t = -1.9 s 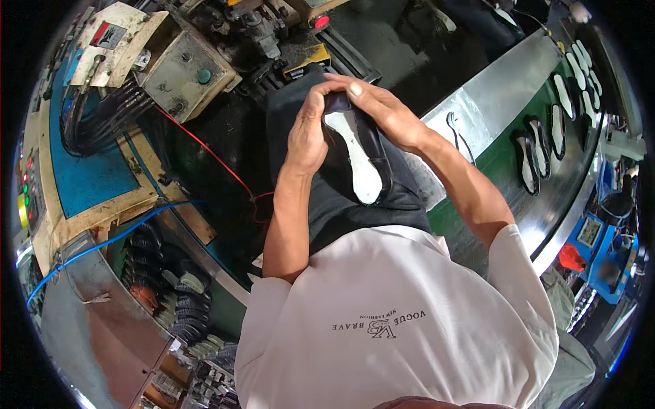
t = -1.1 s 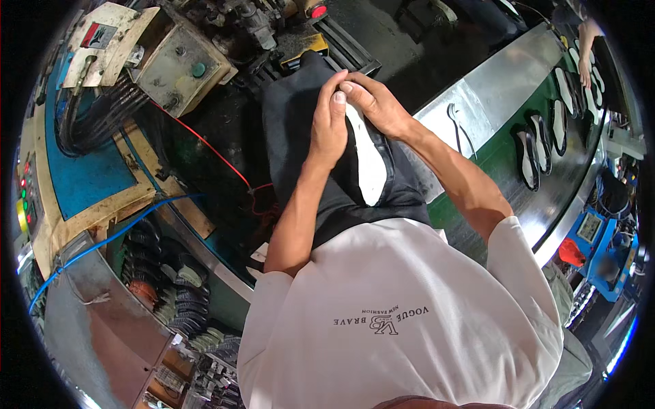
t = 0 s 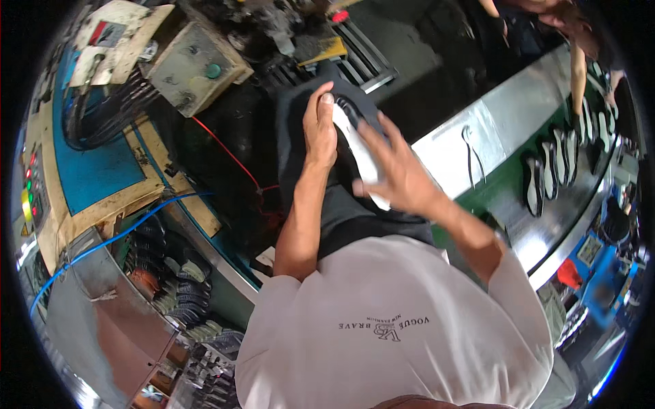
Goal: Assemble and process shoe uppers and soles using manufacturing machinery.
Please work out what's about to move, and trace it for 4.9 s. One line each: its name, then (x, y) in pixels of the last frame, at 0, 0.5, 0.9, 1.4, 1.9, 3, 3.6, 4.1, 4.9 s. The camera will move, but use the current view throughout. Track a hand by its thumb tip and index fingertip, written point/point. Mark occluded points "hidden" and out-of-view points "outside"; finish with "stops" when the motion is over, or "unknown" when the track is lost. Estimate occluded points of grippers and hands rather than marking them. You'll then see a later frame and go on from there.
black shoe on a last with white insole: (360, 151) outside outside outside outside hidden hidden hidden outside
black shoe on a last with white insole: hidden outside (212, 9) (235, 148) (277, 139) (251, 162) (235, 308) (229, 328) hidden
left hand: (331, 96)/(340, 88) outside (202, 14)/outside (213, 160)/(237, 132) (252, 143)/(279, 126) (238, 174)/(238, 163) (258, 306)/(237, 305) (256, 310)/(240, 303) (63, 187)/(48, 187)
right hand: (366, 176)/(366, 127) (394, 97)/(376, 52) outside outside outside unknown

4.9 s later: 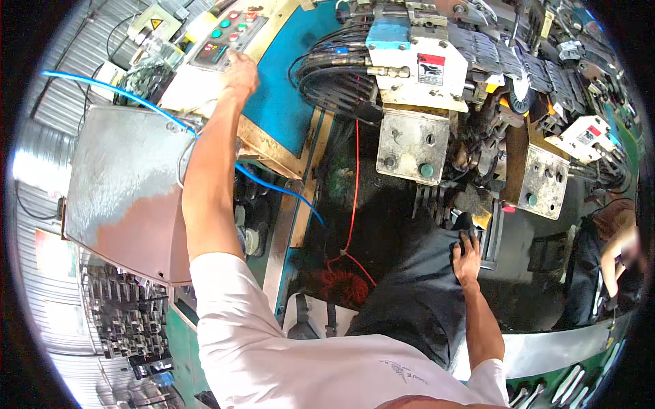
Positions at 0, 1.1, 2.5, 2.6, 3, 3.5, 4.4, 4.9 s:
black shoe on a last with white insole: hidden hidden hidden hidden hidden outside (468, 374) (450, 302)
left hand: (246, 73)/(234, 52) (241, 60)/(230, 51) (241, 64)/(228, 53) (260, 67)/(249, 55) (416, 246)/(424, 234) (437, 257)/(444, 251) (494, 356)/(507, 342) (464, 284)/(479, 269)
right hand: (457, 245)/(464, 234) (463, 248)/(469, 236) (461, 247)/(467, 237) (461, 250)/(468, 239) (503, 317)/(511, 308) outside (470, 383)/(470, 381) (445, 322)/(472, 303)

